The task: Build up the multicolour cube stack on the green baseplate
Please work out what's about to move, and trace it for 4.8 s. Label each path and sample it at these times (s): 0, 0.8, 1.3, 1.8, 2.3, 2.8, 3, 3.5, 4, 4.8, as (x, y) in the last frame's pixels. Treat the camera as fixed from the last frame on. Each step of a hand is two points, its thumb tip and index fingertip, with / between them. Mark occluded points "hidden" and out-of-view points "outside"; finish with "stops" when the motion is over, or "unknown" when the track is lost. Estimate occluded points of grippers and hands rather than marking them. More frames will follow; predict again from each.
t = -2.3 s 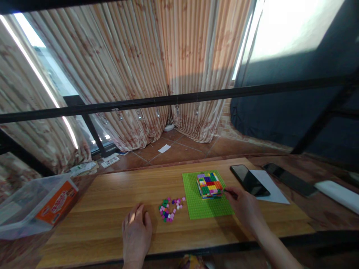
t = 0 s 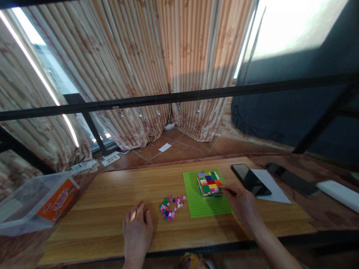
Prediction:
small pink brick: hidden hidden hidden hidden hidden hidden hidden (177, 203) (229, 184) (222, 187)
right hand: (225, 189)/(220, 190) (221, 187)/(222, 187) (221, 187)/(222, 187) (195, 197)/(193, 199) (168, 219)/(165, 220) (166, 215)/(163, 219) (166, 218)/(163, 219) (179, 204)/(177, 206) (230, 186)/(227, 184) (224, 189)/(223, 188)

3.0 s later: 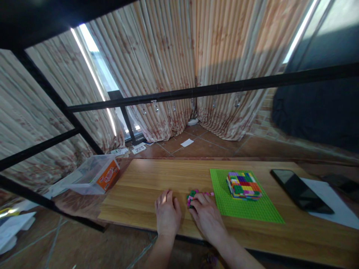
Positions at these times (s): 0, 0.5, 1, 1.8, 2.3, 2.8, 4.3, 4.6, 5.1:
small pink brick: hidden (207, 196) (269, 188) (258, 190) (259, 191) (259, 191) hidden hidden hidden
left hand: (174, 200)/(174, 192) (174, 199)/(174, 192) (174, 198)/(173, 192) (174, 198)/(173, 191) (174, 199)/(173, 191) (174, 199)/(173, 192) (187, 186)/(191, 187) (168, 181)/(170, 182) (156, 180)/(156, 176)
right hand: (193, 207)/(190, 207) (209, 197)/(206, 198) (270, 191)/(265, 188) (261, 192)/(259, 192) (262, 192)/(258, 191) (261, 192)/(259, 192) (267, 187)/(263, 187) (268, 187)/(265, 188) (242, 183)/(241, 180)

